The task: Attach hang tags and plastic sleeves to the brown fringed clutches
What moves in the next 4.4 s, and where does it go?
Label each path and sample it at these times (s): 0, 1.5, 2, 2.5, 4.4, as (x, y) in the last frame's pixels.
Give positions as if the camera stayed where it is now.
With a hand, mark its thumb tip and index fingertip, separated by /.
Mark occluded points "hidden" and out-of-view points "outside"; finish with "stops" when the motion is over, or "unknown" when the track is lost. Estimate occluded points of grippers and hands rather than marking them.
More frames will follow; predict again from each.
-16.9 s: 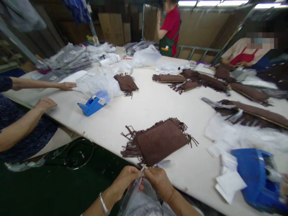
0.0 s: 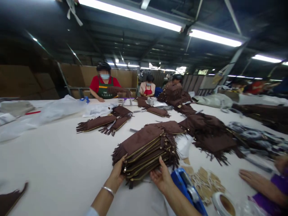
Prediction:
stack of brown fringed clutches: (144, 153) outside outside outside outside
left hand: (128, 155)/(131, 157) outside (79, 196)/(82, 179) (82, 173)/(85, 167) (95, 176)/(97, 170)

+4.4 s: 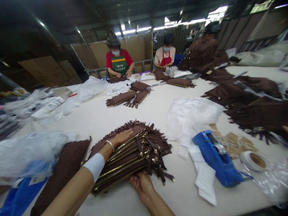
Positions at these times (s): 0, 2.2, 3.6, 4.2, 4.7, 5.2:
stack of brown fringed clutches: (130, 155) (126, 166) (124, 169) (125, 171) (128, 170) (125, 163)
left hand: (133, 132)/(132, 130) (111, 192)/(109, 180) (99, 201)/(101, 181) (97, 210)/(102, 187) (108, 201)/(104, 178) (113, 193)/(113, 172)
right hand: (135, 172)/(136, 171) (119, 168)/(115, 161) (133, 194)/(127, 162) (137, 183)/(136, 164) (150, 156)/(155, 140) (143, 156)/(141, 145)

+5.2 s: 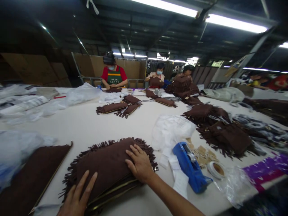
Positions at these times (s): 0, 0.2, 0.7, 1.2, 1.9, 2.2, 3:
stack of brown fringed clutches: (108, 171) (110, 172) (111, 174) (115, 164) (118, 169) (118, 166) (118, 166)
left hand: (88, 208)/(95, 178) outside/(92, 180) outside (97, 206)/(81, 188) outside outside (94, 215)/(103, 207)
right hand: (127, 162)/(127, 152) (127, 164)/(125, 154) (124, 202)/(116, 180) (135, 175)/(124, 163) (134, 181)/(124, 169) outside/(110, 211) outside

